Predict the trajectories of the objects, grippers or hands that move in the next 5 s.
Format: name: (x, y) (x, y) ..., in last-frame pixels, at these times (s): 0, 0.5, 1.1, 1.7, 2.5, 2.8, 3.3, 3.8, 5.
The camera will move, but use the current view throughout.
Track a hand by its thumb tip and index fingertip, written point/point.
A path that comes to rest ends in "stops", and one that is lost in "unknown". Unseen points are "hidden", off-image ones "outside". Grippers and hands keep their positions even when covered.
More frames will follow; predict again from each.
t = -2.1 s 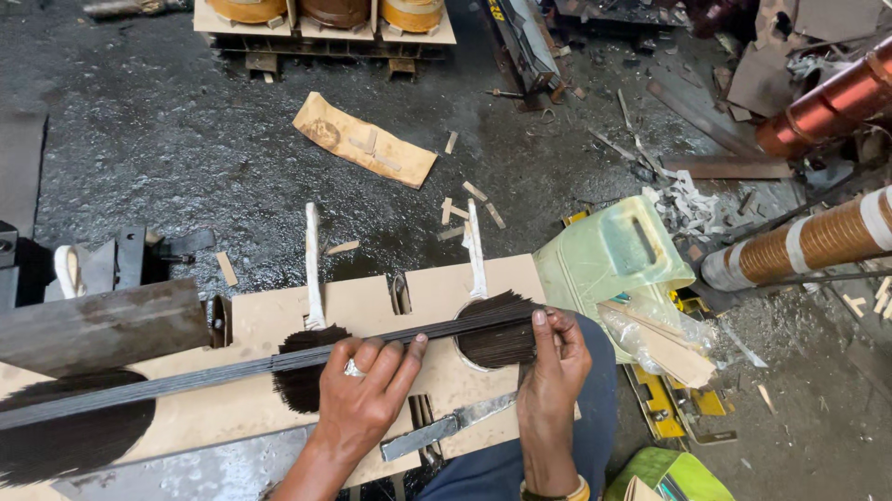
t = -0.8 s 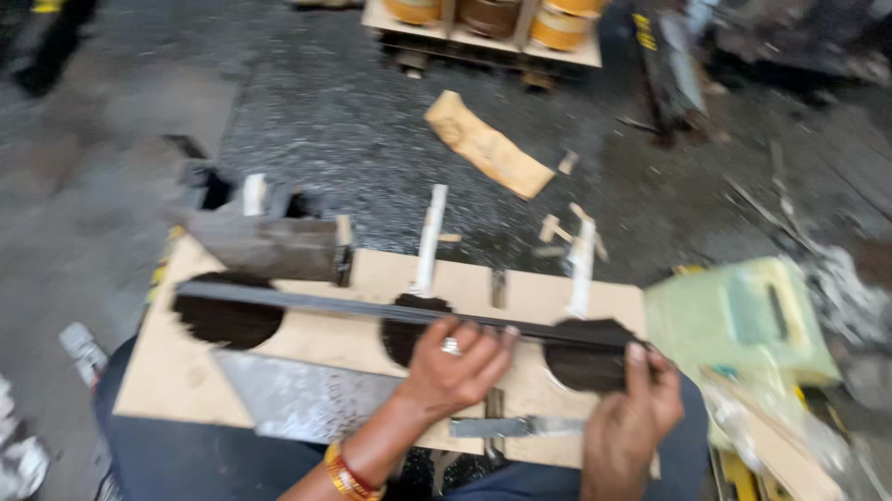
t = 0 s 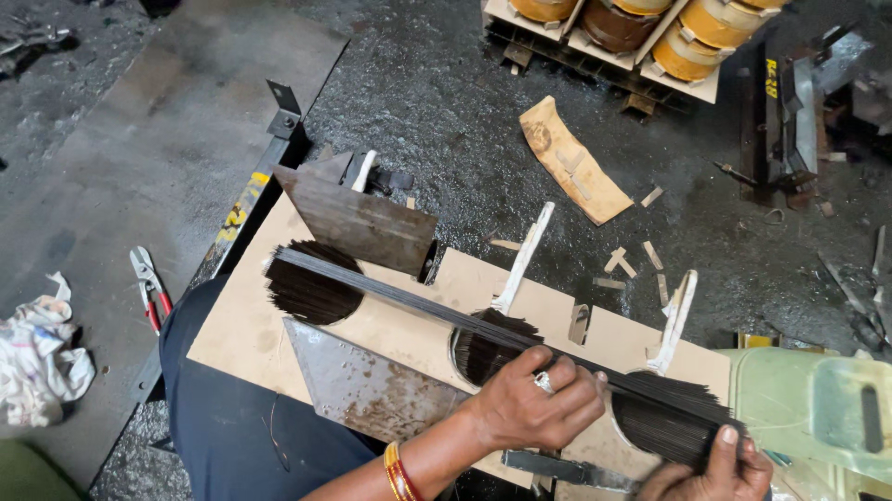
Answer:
left hand: (592, 391)/(589, 387) (495, 417)/(517, 397) (474, 386)/(484, 371) (451, 363)/(473, 354) (472, 370)/(491, 352) (547, 439)/(564, 415) (599, 433)/(602, 407) (566, 454)/(601, 413) (598, 410)/(594, 395)
right hand: (733, 429)/(749, 435) (727, 473)/(744, 481) (721, 459)/(734, 468) (694, 437)/(711, 445) (699, 437)/(715, 443) (728, 443)/(739, 450) (733, 430)/(749, 443) (713, 448)/(727, 450) (666, 426)/(665, 417)

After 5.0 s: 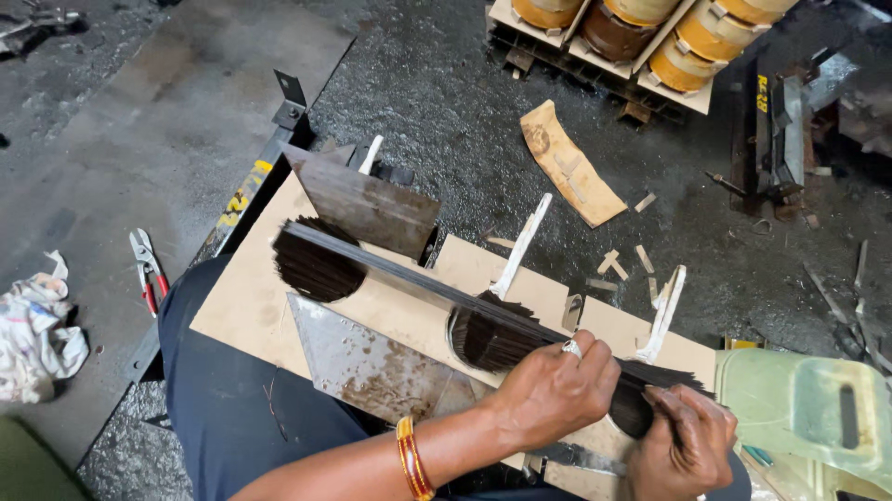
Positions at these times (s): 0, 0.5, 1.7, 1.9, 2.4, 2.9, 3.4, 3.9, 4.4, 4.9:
trapezoid steel lamination sheet: (383, 372) (383, 372) (383, 372) (383, 372) (383, 372) (349, 392) (347, 402) (521, 487) (621, 389) (615, 388)
left hand: (591, 377)/(587, 363) (580, 377)/(580, 368) (471, 347)/(484, 315) (480, 334)/(488, 320) (406, 403)/(420, 360) (332, 447)/(371, 356) (337, 460)/(365, 365) outside/(528, 440) (526, 432)/(543, 357) (523, 429)/(543, 357)
right hand: (654, 398)/(653, 388) (648, 388)/(644, 382) (629, 395)/(634, 399) (636, 384)/(639, 392) (512, 485)/(520, 461) (422, 438)/(425, 406) (428, 443)/(436, 408) outside/(566, 456) (779, 469)/(743, 413) (779, 465)/(744, 413)

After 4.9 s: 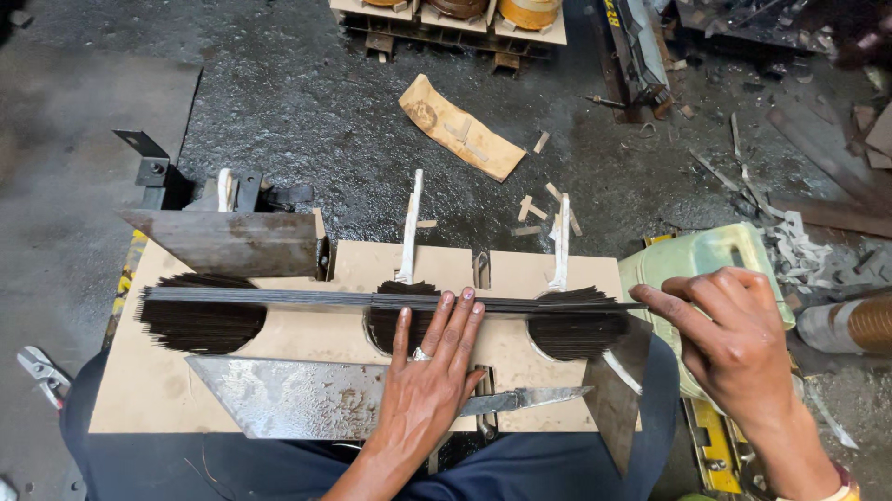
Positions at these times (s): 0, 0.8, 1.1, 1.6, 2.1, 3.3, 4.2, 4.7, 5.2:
flat steel knife with dark handle: (521, 398) (521, 398) (521, 398) (521, 398) (521, 398) (521, 398) (521, 398) (506, 405) (498, 411)
trapezoid steel lamination sheet: (544, 308) (521, 310) (519, 310) (525, 312) (517, 310) hidden hidden hidden hidden
trapezoid steel lamination sheet: (321, 398) (321, 398) (321, 398) (321, 398) (321, 398) (326, 409) (327, 421) (323, 406) (284, 394)
left hand: (484, 375)/(477, 305) (448, 344)/(458, 306) (460, 332)/(467, 303) (458, 336)/(468, 305) (463, 341)/(478, 307) (302, 474)/(322, 371) (304, 490)/(318, 389) (290, 431)/(335, 371) (215, 428)/(237, 373)
right hand: (682, 318)/(643, 286) (575, 325)/(542, 292) (559, 317)/(554, 306) (566, 325)/(563, 315) (559, 326)/(553, 314) (418, 420)/(409, 383) (435, 432)/(422, 400) (500, 432)/(497, 391) (519, 415)/(508, 393)

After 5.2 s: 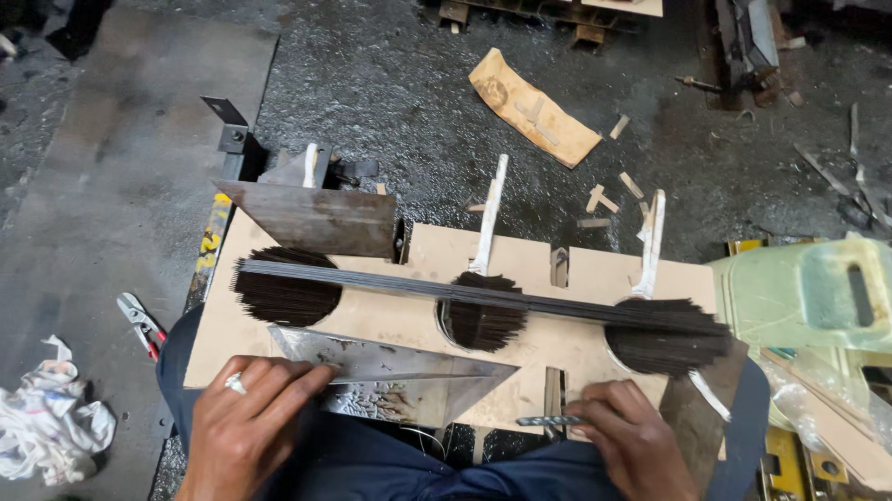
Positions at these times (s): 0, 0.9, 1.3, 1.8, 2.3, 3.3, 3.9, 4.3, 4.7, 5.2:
flat steel knife with dark handle: (564, 420) (583, 317) (584, 314) (499, 344) (500, 336) (453, 281) (421, 298) (456, 314) (474, 318) (324, 271)
trapezoid steel lamination sheet: (355, 380) (279, 338) (296, 329) (400, 261) (409, 244) (367, 255) (295, 267) (311, 259) (293, 260) (254, 252)
left hand: (296, 411)/(321, 363) (247, 353)/(240, 334) (257, 347)/(255, 322) (329, 275)/(342, 239) (364, 269)/(394, 228) (357, 262)/(370, 246) (206, 252)/(193, 240) (195, 243)/(187, 232) (195, 246)/(187, 233) (177, 243)/(170, 229)
right hand: (589, 431)/(580, 407) (567, 319)/(581, 305) (558, 310)/(569, 298) (514, 382)/(516, 372) (524, 375)/(525, 363) (462, 291)/(416, 241) (415, 283)/(390, 261) (453, 288)/(450, 267) (469, 312)/(473, 300) (304, 278)/(314, 263)

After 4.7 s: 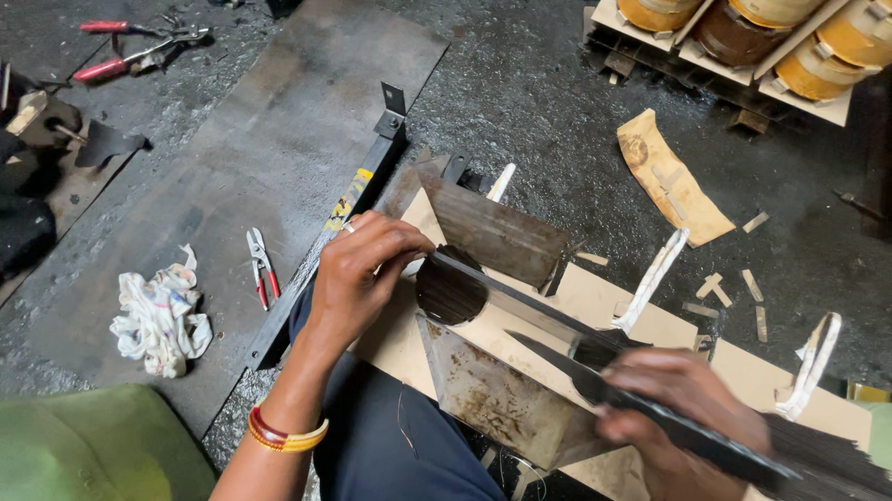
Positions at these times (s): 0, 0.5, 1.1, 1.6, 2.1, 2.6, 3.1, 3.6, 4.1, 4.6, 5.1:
flat steel knife with dark handle: (644, 408) (546, 330) (540, 300) (499, 358) (494, 369) (524, 336) outside (617, 489) stops
trapezoid steel lamination sheet: (513, 301) (485, 284) (473, 275) (476, 270) (471, 271) (470, 280) (493, 297) (526, 343) (525, 345) (524, 338) (521, 335)
left hand: (419, 254)/(424, 243) (405, 246)/(412, 235) (402, 242)/(410, 232) (391, 243)/(403, 232) (383, 247)/(396, 234) (381, 250)/(395, 241) (390, 267)/(401, 250) (438, 314)/(451, 303) (440, 310)/(453, 306) (448, 315)/(462, 309) (457, 317)/(467, 311)
right hand: (641, 401)/(643, 387) (509, 317)/(523, 307) (503, 298)/(513, 280) (473, 340)/(483, 327) (462, 346)/(474, 333) (487, 335)/(501, 324) (569, 496)/(566, 486) (631, 497)/(656, 462) (666, 418)/(664, 406) (674, 420)/(672, 412) (679, 428)/(671, 416)

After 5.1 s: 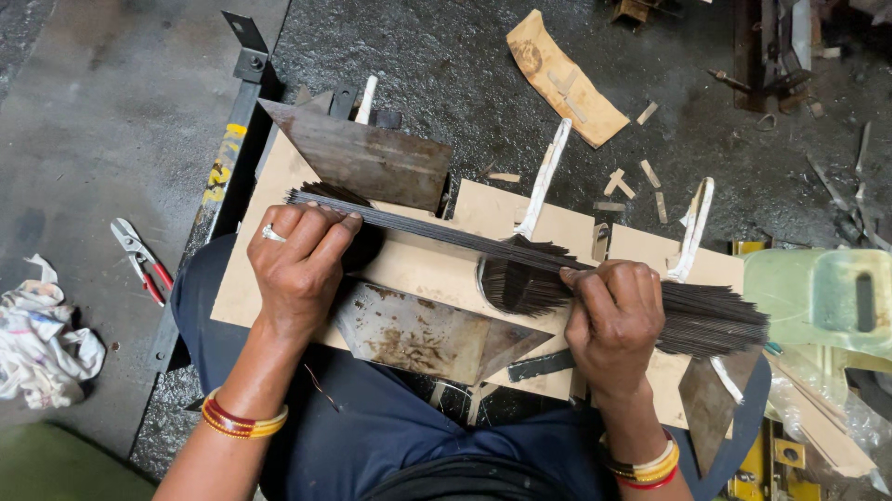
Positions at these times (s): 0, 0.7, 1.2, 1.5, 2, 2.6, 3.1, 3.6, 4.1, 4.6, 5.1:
flat steel knife with dark handle: (560, 360) (560, 360) (560, 360) (560, 360) (560, 360) (560, 360) (560, 360) (590, 356) (602, 362) stops
trapezoid steel lamination sheet: (418, 234) (420, 223) (414, 212) (414, 216) (431, 245) (427, 223) (424, 205) hidden hidden hidden hidden
trapezoid steel lamination sheet: (425, 334) (425, 334) (425, 334) (425, 334) (425, 334) (425, 334) (425, 334) (425, 334) (436, 336) (457, 354) (542, 164)
left hand: (348, 231)/(355, 220) (361, 219)/(361, 211) (358, 198)/(358, 200) (357, 206)/(359, 204) (349, 250)/(365, 227) (366, 222)/(370, 211) (370, 191)/(371, 196) (442, 394)/(470, 292) (438, 395)/(465, 305) (461, 384)/(503, 346) (447, 293)/(418, 221)
right hand: (580, 286)/(571, 276) (576, 297)/(567, 265) (572, 282)/(562, 259) (572, 290)/(564, 262) (637, 321)/(667, 279) (574, 292)/(579, 274) (584, 274)/(571, 256) (573, 386)/(569, 351) (511, 390)/(512, 359) (521, 390)/(520, 348) (571, 245)/(589, 221)

